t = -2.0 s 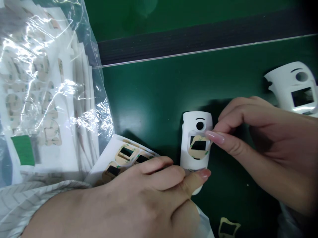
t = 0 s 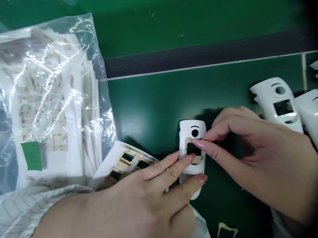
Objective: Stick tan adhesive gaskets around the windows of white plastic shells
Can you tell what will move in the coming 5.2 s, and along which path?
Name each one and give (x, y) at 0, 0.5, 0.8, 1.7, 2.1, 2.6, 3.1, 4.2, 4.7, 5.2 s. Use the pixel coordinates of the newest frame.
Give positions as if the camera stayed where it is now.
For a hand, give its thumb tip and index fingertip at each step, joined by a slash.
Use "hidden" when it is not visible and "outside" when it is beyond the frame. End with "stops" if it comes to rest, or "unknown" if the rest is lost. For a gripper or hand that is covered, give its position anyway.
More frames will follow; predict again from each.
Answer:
white plastic shell: (192, 159) (193, 158) (195, 157) (74, 14) stops
tan adhesive gasket: (194, 151) (195, 151) (196, 150) (81, 12) stops
sheet of tan gaskets: (201, 225) (201, 225) (201, 225) outside outside outside (164, 234) (160, 233) (172, 185) (158, 217)
white plastic shell: (281, 107) (281, 107) (281, 107) (281, 107) (240, 140) (192, 169) stops
left hand: (192, 231)/(185, 208) (185, 229)/(180, 209) (187, 227)/(183, 202) unknown
right hand: (200, 140)/(207, 143) (195, 136)/(218, 132) (194, 139)/(215, 129) (304, 27)/(304, 13) (228, 154)/(235, 127) outside/(237, 229) outside/(195, 236) (199, 199)/(200, 200) unknown

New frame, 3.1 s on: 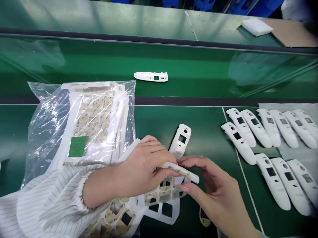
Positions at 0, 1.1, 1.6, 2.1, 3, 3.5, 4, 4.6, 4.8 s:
sheet of tan gaskets: (168, 185) (165, 190) (170, 168) (163, 186) (164, 189) (169, 188) (175, 188) (179, 182) (179, 182)
left hand: (181, 170)/(176, 168) (178, 164)/(173, 166) (178, 178)/(170, 168) (177, 172)/(170, 167) (179, 173)/(175, 162) (176, 168)/(177, 164) (175, 170)/(180, 164) (173, 168)/(180, 166) (175, 167)/(179, 167)
right hand: (179, 179)/(183, 172) (184, 165)/(185, 163) unknown

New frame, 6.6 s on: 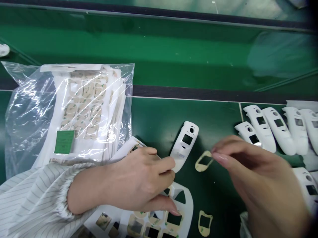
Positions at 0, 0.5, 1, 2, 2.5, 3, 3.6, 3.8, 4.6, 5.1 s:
sheet of tan gaskets: (160, 217) (172, 195) (172, 195) (172, 195) (172, 195) (172, 195) (172, 195) (172, 195) (172, 195) (184, 189)
white plastic shell: (184, 146) (185, 144) (185, 143) (186, 142) (186, 141) (187, 140) (188, 139) (188, 138) (186, 148) (209, 48)
tan adhesive gasket: (204, 161) (190, 136) (189, 135) (190, 136) (190, 135) (191, 135) (190, 136) (190, 136) (190, 140) (209, 50)
left hand: (182, 215)/(167, 181) (171, 192)/(179, 170) (168, 188)/(179, 172) (169, 190)/(178, 174) (170, 189)/(178, 172) (175, 186)/(177, 172) (173, 185)/(179, 172) (173, 185)/(180, 177) (167, 196)/(181, 173) (178, 187)/(188, 177)
right hand: (209, 150)/(214, 154) (198, 133)/(203, 137) (197, 134)/(201, 138) (196, 133)/(200, 137) (195, 134)/(200, 137) (195, 133)/(199, 138) (194, 134)/(197, 137) (193, 134)/(198, 137) (190, 132)/(194, 127) (238, 112)/(226, 94)

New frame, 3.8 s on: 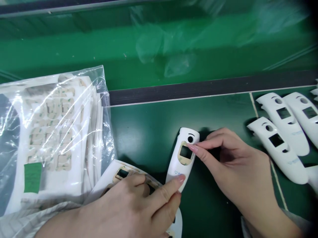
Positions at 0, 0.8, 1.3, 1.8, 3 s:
sheet of tan gaskets: (174, 227) (174, 227) outside outside outside
white plastic shell: (182, 160) (183, 168) (195, 22) stops
tan adhesive gasket: (186, 153) (187, 158) (196, 25) stops
white plastic shell: (278, 149) (278, 149) (278, 149) (280, 153) (127, 170)
left hand: (170, 225)/(180, 206) (165, 236)/(180, 202) outside/(183, 237) (161, 227)/(180, 215) (157, 227)/(165, 236)
right hand: (192, 146)/(198, 149) (186, 145)/(191, 136) (255, 121)/(230, 88) (263, 162)/(276, 147) (184, 229)/outside

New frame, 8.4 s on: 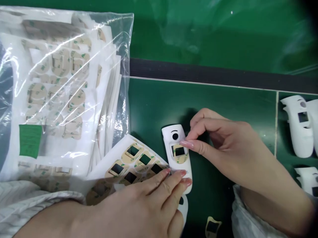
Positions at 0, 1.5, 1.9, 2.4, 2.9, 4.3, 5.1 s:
sheet of tan gaskets: (181, 210) (181, 210) (181, 210) (181, 210) (181, 210) (189, 215) outside
white plastic shell: (301, 126) (301, 126) (301, 126) (301, 126) (301, 126) outside (190, 141)
white plastic shell: (314, 119) hidden hidden hidden hidden outside (219, 138)
white plastic shell: hidden hidden hidden hidden hidden outside (248, 146)
left hand: (177, 219)/(175, 200) (177, 223)/(176, 206) (175, 220)/(167, 209) (175, 217)/(170, 207) (173, 217)/(174, 203) (178, 191)/(157, 186) outside/(129, 226)
right hand: (181, 139)/(190, 147) (178, 142)/(188, 148) (178, 141)/(186, 147) (178, 141)/(185, 144) (173, 141)/(188, 133) (311, 109)/outside (185, 147)/(202, 130)

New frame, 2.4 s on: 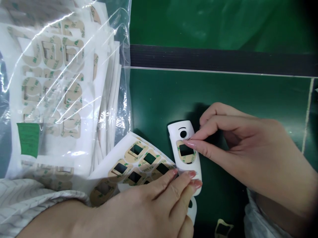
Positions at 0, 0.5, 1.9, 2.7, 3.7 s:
sheet of tan gaskets: (191, 212) (191, 212) (200, 221) outside hidden
white plastic shell: outside outside outside (201, 138) hidden
white plastic shell: hidden hidden outside (238, 137) hidden
white plastic shell: hidden hidden outside (274, 146) hidden
left hand: (183, 220)/(177, 208) (181, 220)/(181, 204) (188, 197)/(163, 189) outside/(133, 235) unknown
right hand: (187, 140)/(196, 143) (181, 139)/(198, 130) outside (194, 145)/(215, 126) unknown

